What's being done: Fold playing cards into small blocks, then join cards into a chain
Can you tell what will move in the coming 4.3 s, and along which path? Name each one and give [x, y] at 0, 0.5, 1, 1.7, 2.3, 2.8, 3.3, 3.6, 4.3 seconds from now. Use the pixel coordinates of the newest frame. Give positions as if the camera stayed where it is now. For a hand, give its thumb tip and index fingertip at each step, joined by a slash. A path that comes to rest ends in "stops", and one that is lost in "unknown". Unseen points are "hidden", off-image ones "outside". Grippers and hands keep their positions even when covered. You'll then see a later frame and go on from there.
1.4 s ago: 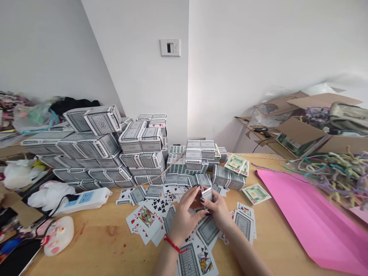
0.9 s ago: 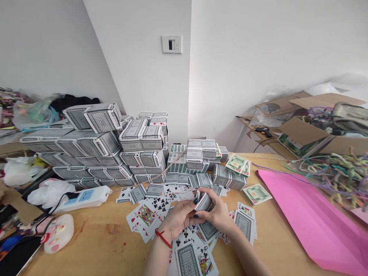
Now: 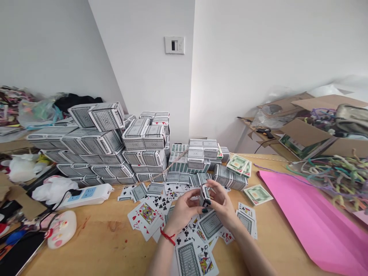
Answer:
small folded playing-card block: [205, 195] [200, 195] [199, 197] [200, 198] [198, 195] [197, 196] [197, 198] [199, 201] [202, 199]
left hand: [207, 211]/[205, 191] [198, 206]/[198, 186] [195, 207]/[199, 188] [196, 207]/[199, 189] [194, 204]/[196, 187] [194, 204]/[198, 188] [196, 199]/[195, 195] [200, 200]/[199, 206] [197, 198]/[198, 207]
right hand: [210, 201]/[208, 182] [208, 195]/[203, 183] [205, 194]/[199, 193] [205, 194]/[201, 198] [205, 195]/[199, 201] [202, 198]/[199, 199] [203, 197]/[201, 199] [205, 194]/[204, 205] [206, 193]/[201, 192]

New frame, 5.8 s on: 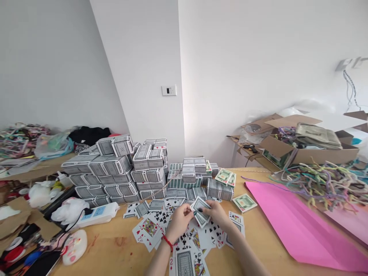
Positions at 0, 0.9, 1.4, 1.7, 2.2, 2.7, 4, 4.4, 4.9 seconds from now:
gray-backed black-suit playing card: [201, 209] [203, 205] [196, 209] [204, 202] [191, 206] [188, 213] [189, 209] stops
nine of spades playing card: [201, 219] [190, 209] [190, 214] [191, 208] [188, 216] [191, 219] [187, 209] [186, 209] [188, 213]
left hand: [195, 215]/[194, 216] [183, 207]/[184, 203] [187, 210]/[188, 204] [185, 210]/[185, 202] [184, 212]/[184, 202] [189, 215]/[191, 207] [187, 212]/[190, 214] [186, 211]/[187, 214] [189, 214]/[190, 217]
right hand: [200, 209]/[201, 212] [204, 203]/[204, 205] [198, 210]/[202, 215] [206, 203]/[205, 203] [199, 215]/[199, 210] [198, 211]/[199, 202] [198, 209]/[202, 217] [198, 209]/[199, 216] [199, 207]/[201, 214]

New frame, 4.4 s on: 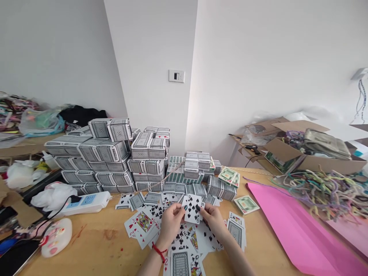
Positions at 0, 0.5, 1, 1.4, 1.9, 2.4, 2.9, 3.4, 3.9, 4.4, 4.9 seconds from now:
left hand: [186, 208]/[187, 211] [189, 211]/[189, 214] [187, 209]/[188, 215] [187, 210]/[189, 209] [186, 210]/[188, 208] [187, 209]/[189, 207] [190, 211]/[193, 209] [193, 211]/[196, 208] [191, 210]/[193, 216] [189, 210]/[189, 216] [191, 209]/[187, 216]

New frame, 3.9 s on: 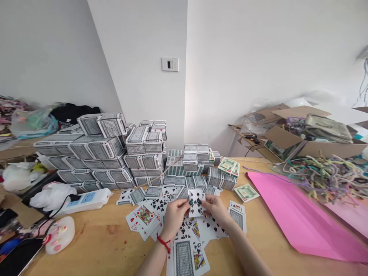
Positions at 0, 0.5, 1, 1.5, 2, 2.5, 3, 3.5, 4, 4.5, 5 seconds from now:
gray-backed black-suit playing card: [195, 203] [194, 204] [195, 202] [198, 196] [197, 198] [196, 199] [191, 196] stops
nine of spades playing card: hidden hidden hidden [190, 194] [189, 196] [188, 196] [185, 191] [197, 195] stops
left hand: [191, 202]/[194, 207] [189, 202]/[189, 207] [191, 201]/[188, 207] [190, 201]/[188, 206] [188, 201]/[185, 208] [185, 200]/[182, 206] [182, 194]/[180, 197] [185, 196]/[183, 203] [185, 199]/[182, 208] [187, 202]/[185, 212] [185, 199]/[183, 208]
right hand: [199, 201]/[203, 207] [197, 203]/[202, 207] [199, 199]/[202, 204] [190, 208]/[191, 205] [189, 211]/[190, 213] [189, 214]/[191, 214] [192, 203]/[191, 206] [196, 200]/[197, 202] [197, 198]/[194, 201] [198, 200]/[197, 206] [201, 195]/[197, 202]

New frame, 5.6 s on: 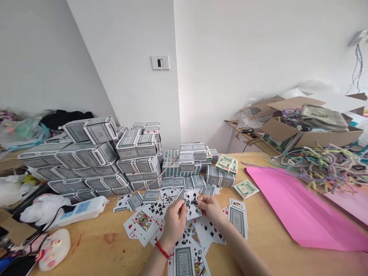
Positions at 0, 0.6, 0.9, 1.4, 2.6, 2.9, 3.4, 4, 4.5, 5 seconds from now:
gray-backed black-suit playing card: [193, 205] [188, 213] [184, 212] [185, 212] [190, 209] [191, 209] [190, 209] [191, 216] [190, 211] [189, 212]
left hand: [187, 204]/[183, 215] [190, 204]/[190, 204] [184, 202]/[184, 202] [182, 197]/[183, 201] [183, 201]/[184, 200] [184, 201]/[186, 198] [182, 203]/[185, 202] [185, 206]/[190, 207] [188, 201]/[186, 209] [186, 200]/[187, 203]
right hand: [195, 200]/[200, 205] [190, 207]/[193, 211] [190, 213]/[190, 214] [188, 209]/[189, 210] [197, 198]/[198, 201] [196, 199]/[195, 197] [195, 203]/[195, 201] [194, 202]/[195, 207] [193, 203]/[192, 206] [195, 200]/[196, 205]

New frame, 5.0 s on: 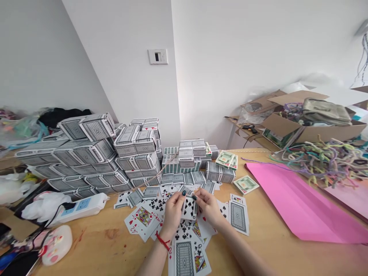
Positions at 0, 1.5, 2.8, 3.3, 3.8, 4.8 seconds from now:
gray-backed black-suit playing card: [189, 208] [189, 208] [191, 200] [190, 202] [190, 208] [191, 203]

